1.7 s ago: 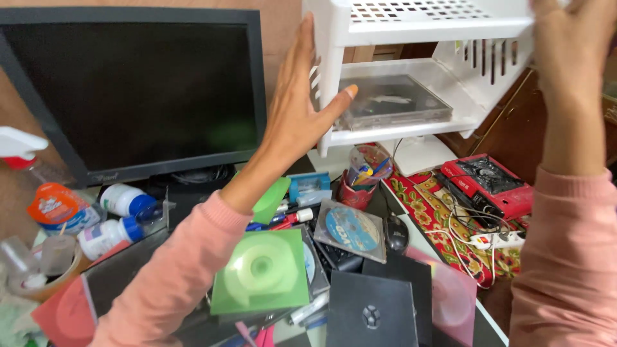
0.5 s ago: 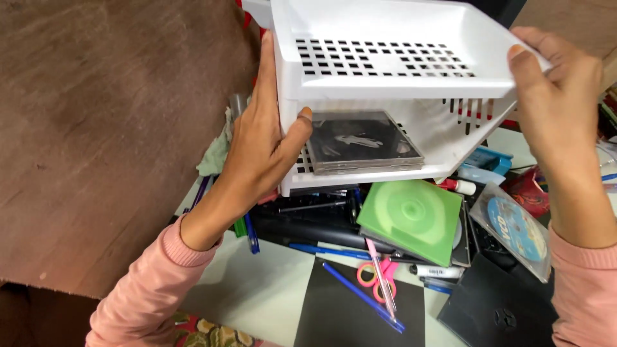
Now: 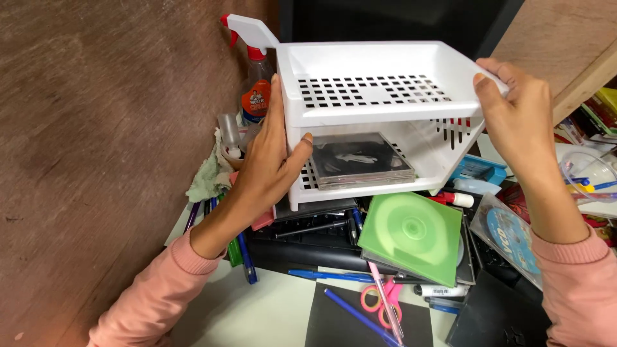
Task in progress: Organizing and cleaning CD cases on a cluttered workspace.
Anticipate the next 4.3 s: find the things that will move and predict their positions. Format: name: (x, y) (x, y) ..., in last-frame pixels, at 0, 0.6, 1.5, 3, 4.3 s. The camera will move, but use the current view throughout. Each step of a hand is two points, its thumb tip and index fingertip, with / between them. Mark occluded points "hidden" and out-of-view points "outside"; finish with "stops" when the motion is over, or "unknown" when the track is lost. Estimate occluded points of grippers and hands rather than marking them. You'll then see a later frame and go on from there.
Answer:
white two-tier plastic rack: (376, 118) (374, 118) (364, 130) stops
light green cleaning cloth: (208, 178) (208, 178) hidden (225, 149) (301, 71)
left hand: (306, 137)/(272, 76) (300, 136)/(274, 76) (251, 142)/(229, 83) (187, 138)/(194, 136) (274, 74)/(251, 57)
right hand: (481, 77)/(483, 63) (470, 93)/(476, 78) (453, 108)/(473, 81) (203, 169)/(201, 147) (312, 52)/(283, 25)

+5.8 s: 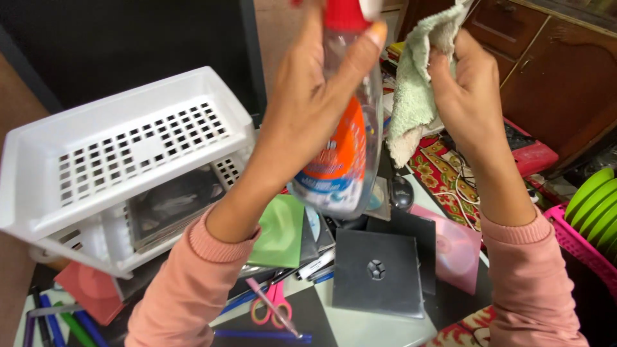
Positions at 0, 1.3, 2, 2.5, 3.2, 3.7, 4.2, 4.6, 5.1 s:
Mr Muscle spray bottle: (339, 111) (344, 139) (373, 118) (368, 138) (352, 137) (359, 131) (369, 119) (376, 123) (337, 151)
light green cleaning cloth: (416, 82) hidden (331, 132) (328, 161) (333, 200) (332, 185) (333, 183) (331, 181) (309, 137)
left hand: (376, 33)/(359, 10) (350, 96)/(349, 92) (343, 132)/(341, 130) (354, 167)/(341, 188) (327, 157)/(342, 177) (330, 160)/(340, 179) (328, 164)/(337, 176) (323, 164)/(330, 178) (322, 151)/(332, 163)
right hand: (428, 52)/(421, 52) (341, 138)/(341, 112) (381, 104)/(362, 92) (353, 92)/(331, 97) (339, 100)/(326, 108) (349, 90)/(342, 98) (368, 77)/(364, 85) (375, 76)/(370, 85) (329, 106)/(324, 95)

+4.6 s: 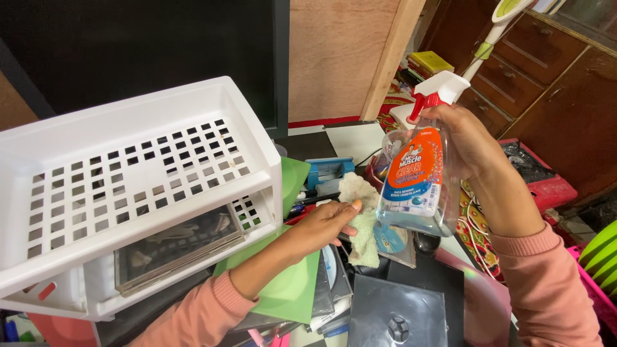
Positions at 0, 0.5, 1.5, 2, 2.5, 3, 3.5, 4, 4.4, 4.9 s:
Mr Muscle spray bottle: (420, 162) (378, 195) (368, 147) (347, 125) (332, 122) (333, 122) (332, 120) (334, 119) (335, 121) (329, 121)
light green cleaning cloth: (362, 222) (344, 173) (479, 123) (397, 130) (356, 140) (353, 138) (355, 134) (357, 137) (368, 129) (380, 124)
left hand: (357, 204)/(358, 214) (363, 195)/(365, 202) (374, 178)/(359, 156) (355, 144)/(329, 119) (338, 139)/(315, 118) (339, 140)/(317, 119) (338, 141)/(315, 119) (337, 142)/(316, 120) (338, 142)/(316, 121) (334, 143)/(311, 122)
right hand: (427, 110)/(419, 119) (377, 145)/(370, 128) (508, 113)/(494, 116) (404, 129)/(407, 127) (356, 152)/(345, 146) (356, 157)/(344, 144) (374, 160)/(361, 139) (370, 153)/(357, 134) (375, 138)/(371, 120) (361, 151)/(349, 129)

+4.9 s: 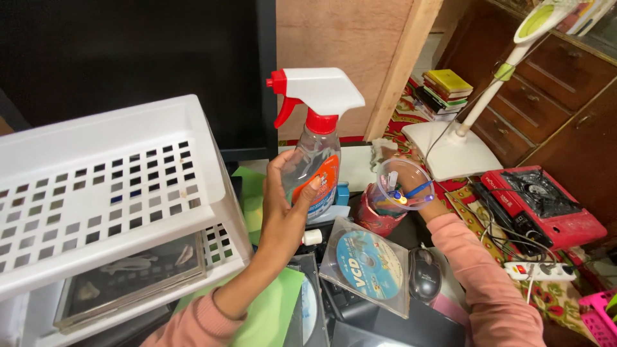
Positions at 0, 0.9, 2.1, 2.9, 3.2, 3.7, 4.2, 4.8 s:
Mr Muscle spray bottle: (315, 154) (308, 144) (283, 145) (283, 145) (285, 143) stops
light green cleaning cloth: (383, 151) (425, 108) (339, 150) (328, 148) (330, 146) (354, 152) (339, 149) (321, 145)
left hand: (318, 180)/(295, 153) (312, 174)/(286, 146) (292, 171)/(260, 144) (291, 172)/(260, 145) (293, 171)/(262, 145) (296, 171)/(263, 145) stops
right hand: (361, 180)/(348, 155) (429, 96)/(418, 82) (306, 164)/(313, 160) (309, 170)/(317, 154) (312, 155)/(337, 142) (322, 165)/(340, 153) (316, 165)/(328, 159) (317, 163)/(334, 149)

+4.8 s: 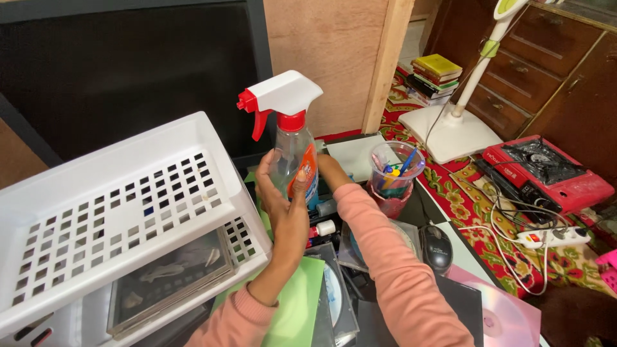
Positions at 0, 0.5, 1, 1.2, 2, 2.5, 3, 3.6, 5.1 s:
Mr Muscle spray bottle: (293, 149) (292, 152) (296, 154) (296, 153) (297, 152) (298, 151) (305, 156) (327, 147) outside
light green cleaning cloth: (321, 147) (351, 149) (352, 149) (352, 149) (353, 148) (346, 138) hidden hidden outside
left hand: (305, 172)/(272, 154) (303, 171)/(270, 154) (303, 177)/(272, 158) (302, 177)/(272, 159) (308, 177)/(277, 158) (308, 177)/(278, 157) (312, 180)/(282, 160) (330, 183)/(301, 158) outside
right hand: (320, 165)/(334, 150) (322, 168)/(331, 160) (292, 174)/(292, 173) (292, 166)/(288, 166) (330, 169)/(339, 167) (317, 150)/(332, 147) (307, 167)/(307, 171) (313, 168)/(308, 162) outside

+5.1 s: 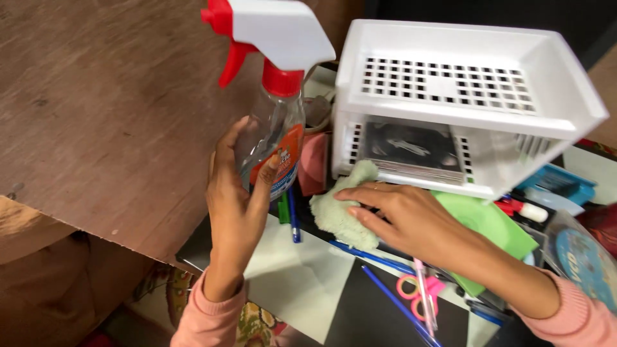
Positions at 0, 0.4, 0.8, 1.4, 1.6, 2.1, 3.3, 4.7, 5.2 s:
white two-tier plastic rack: (453, 108) (453, 108) (453, 108) (453, 108) (453, 108) (453, 108) outside outside outside
Mr Muscle spray bottle: (274, 111) (230, 162) (254, 178) (222, 181) (217, 180) (229, 168) (229, 168) hidden hidden
light green cleaning cloth: (345, 207) (280, 173) (264, 181) (278, 169) (278, 169) (278, 169) hidden hidden hidden
left hand: (273, 160)/(246, 121) (226, 185)/(190, 167) (239, 190)/(202, 166) (243, 204)/(201, 179) (245, 209)/(196, 180) (328, 184)/(298, 132) outside outside (607, 114)/outside
right hand: (354, 212)/(337, 192) (285, 188)/(275, 158) (282, 187)/(270, 161) (332, 188)/(323, 178) (381, 172)/(369, 161) (594, 91)/outside outside outside outside

